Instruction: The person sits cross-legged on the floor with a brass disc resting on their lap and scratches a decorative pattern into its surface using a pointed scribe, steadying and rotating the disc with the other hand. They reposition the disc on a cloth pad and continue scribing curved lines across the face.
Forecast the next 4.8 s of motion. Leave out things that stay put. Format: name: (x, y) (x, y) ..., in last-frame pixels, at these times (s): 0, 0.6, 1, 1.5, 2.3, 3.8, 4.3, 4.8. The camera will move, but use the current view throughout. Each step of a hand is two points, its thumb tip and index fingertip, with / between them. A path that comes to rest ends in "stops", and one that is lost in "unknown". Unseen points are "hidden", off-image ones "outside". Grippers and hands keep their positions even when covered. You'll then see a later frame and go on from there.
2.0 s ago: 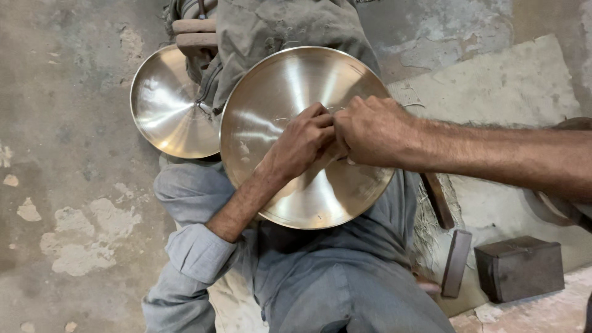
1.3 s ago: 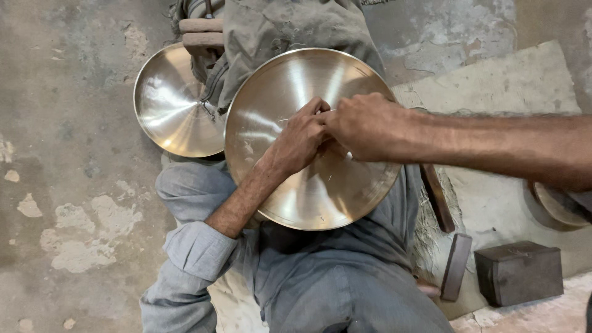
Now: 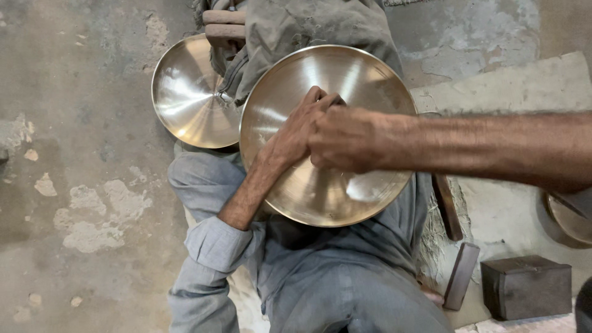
metal divider compass: hidden (344, 141) (384, 114) (363, 124) (350, 119) hidden hidden hidden
left hand: (338, 125)/(340, 113) (247, 120)/(234, 105) (257, 171)/(233, 153) (335, 138)/(339, 109) (353, 131)/(359, 116) (355, 132)/(360, 121) (349, 139)/(354, 111) (343, 135)/(349, 128)
right hand: (337, 145)/(346, 142) (348, 125)/(362, 131) (389, 113)/(374, 105) (374, 131)/(362, 121) (361, 111)/(344, 104) (353, 134)/(337, 101) (304, 134)/(300, 94) (352, 136)/(359, 129)

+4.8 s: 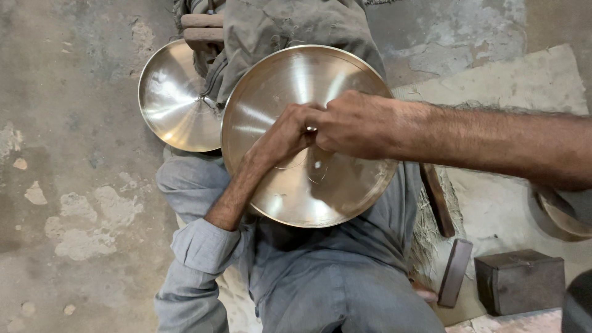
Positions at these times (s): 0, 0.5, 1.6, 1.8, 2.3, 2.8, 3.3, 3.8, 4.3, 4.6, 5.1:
left hand: (326, 135)/(332, 128) (329, 145)/(332, 134) (313, 124)/(314, 101) (290, 96)/(290, 77) (238, 109)/(228, 95) (233, 108)/(235, 98) (233, 109)/(235, 101) (232, 111)/(235, 102) (232, 107)/(234, 99) stops
right hand: (334, 137)/(340, 129) (343, 159)/(351, 157) (310, 137)/(315, 120) (311, 119)/(328, 115) (331, 143)/(339, 143) (334, 133)/(362, 139) (321, 115)/(334, 115) (331, 99)/(343, 108) (336, 124)/(345, 114) (346, 103)/(362, 105) (359, 113)/(376, 120)

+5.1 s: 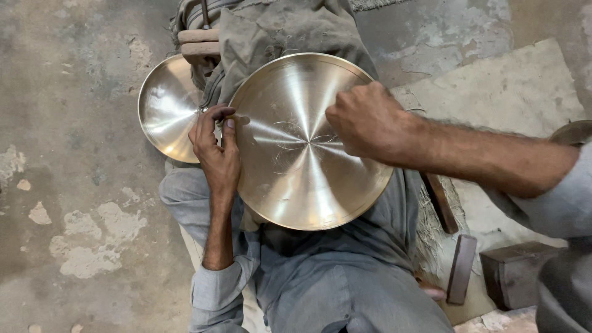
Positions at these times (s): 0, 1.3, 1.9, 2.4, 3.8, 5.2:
metal divider compass: hidden (436, 114) (420, 144) hidden hidden hidden
wooden-handled scribe: hidden hidden hidden hidden (527, 259) (362, 147)
dark metal toolbox: (514, 275) (514, 275) (514, 275) (529, 270) (521, 269) (564, 277)
left hand: (232, 115)/(233, 107) (209, 124)/(200, 112) (242, 164)/(244, 156) (244, 167)/(246, 162) (250, 169)/(242, 160) (213, 189)/(207, 179)
right hand: (355, 116)/(372, 121) (416, 120)/(429, 83) (418, 142)/(418, 119) (499, 209)/(499, 203) (527, 239)/(537, 240) (364, 159)/(359, 93)

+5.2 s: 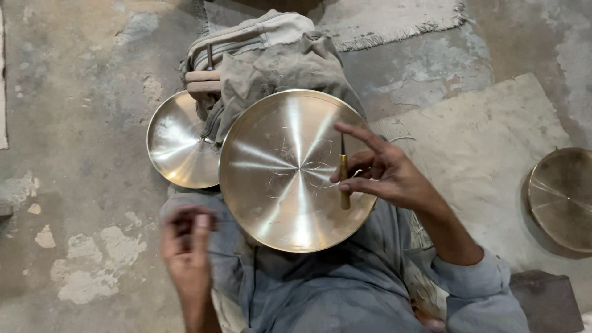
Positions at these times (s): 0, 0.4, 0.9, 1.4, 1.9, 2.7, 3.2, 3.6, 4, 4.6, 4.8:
large brass plate: (299, 170) (299, 170) (299, 170) (248, 186) (186, 244) (151, 212) (131, 225) (133, 237) (150, 229) (284, 130) (283, 122)
wooden-handled scribe: (344, 176) (293, 198) (186, 208) (161, 244) (119, 319) (62, 320) outside outside outside (159, 154) (177, 126)
grey-green cloth pad: (282, 72) (282, 72) (282, 72) (282, 72) (282, 72) (282, 72) (288, 139) (295, 160) (294, 168) (297, 222) (297, 222)
wooden clamp with metal pin: (204, 81) (204, 81) (204, 81) (204, 81) (204, 81) (204, 81) (204, 81) (203, 125) (197, 123) hidden hidden
left hand: (205, 214)/(200, 205) (294, 218)/(320, 202) (202, 204)/(204, 194) (172, 225)/(181, 225) (110, 286)/(130, 277) (72, 275)/(93, 270) (43, 304)/(75, 297) (54, 316)/(74, 308) (56, 302)/(87, 301) (180, 125)/(193, 134) (197, 94)/(204, 104)
right hand: (346, 186)/(339, 127) (316, 231)/(311, 227) (400, 130)/(394, 130) (344, 184)/(336, 162) (286, 215)/(278, 197) (334, 269)/(334, 265) (264, 103)/(232, 56) (252, 135)/(233, 97) (233, 123)/(229, 105) (364, 55)/(351, 51) (387, 115)/(377, 110)

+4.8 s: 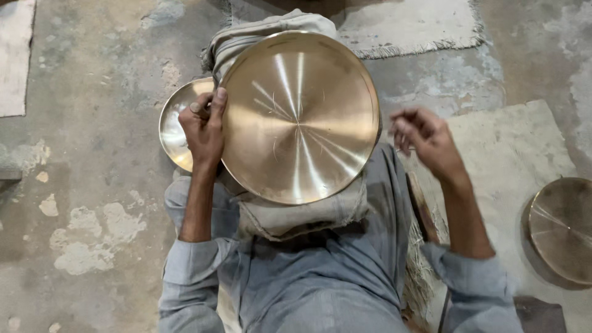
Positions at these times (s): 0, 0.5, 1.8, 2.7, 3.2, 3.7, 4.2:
wooden-handled scribe: (199, 110) (177, 120) (221, 184) (177, 203) (225, 185) (316, 147) (388, 118)
thin grey cord: hidden hidden (312, 172) (317, 185) (316, 188) (304, 191) (304, 191)
left hand: (222, 83)/(226, 93) (179, 106)/(194, 115) (229, 179)/(224, 179) (192, 195)/(192, 192) (236, 182)/(246, 170) (236, 149)/(234, 135) (227, 144)/(221, 152)
right hand: (398, 123)/(389, 117) (360, 171)/(360, 167) (385, 153)/(385, 158) (389, 128)/(385, 131) (399, 180)/(391, 166) (352, 166)/(347, 158) (374, 122)/(381, 133)

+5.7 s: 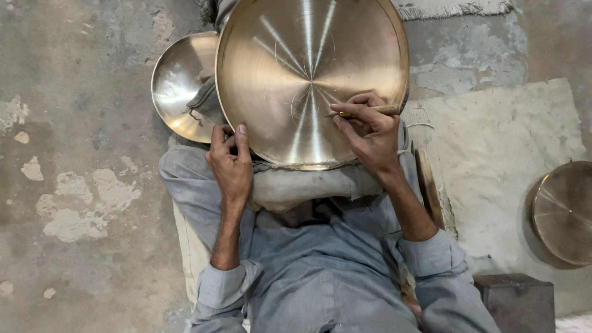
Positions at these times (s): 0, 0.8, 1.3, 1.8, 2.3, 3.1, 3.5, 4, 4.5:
wooden-handled scribe: (370, 111) (364, 109) (362, 108) (361, 109) (361, 110) (361, 118) (361, 124) (362, 106) (361, 107)
right hand: (337, 117)/(334, 106) (330, 113)/(330, 105) (329, 113)/(330, 106) (327, 112)/(328, 107) (328, 115)/(328, 110) (328, 126)/(328, 120) (329, 131)/(330, 125) (329, 111)/(329, 106) (327, 113)/(327, 106)

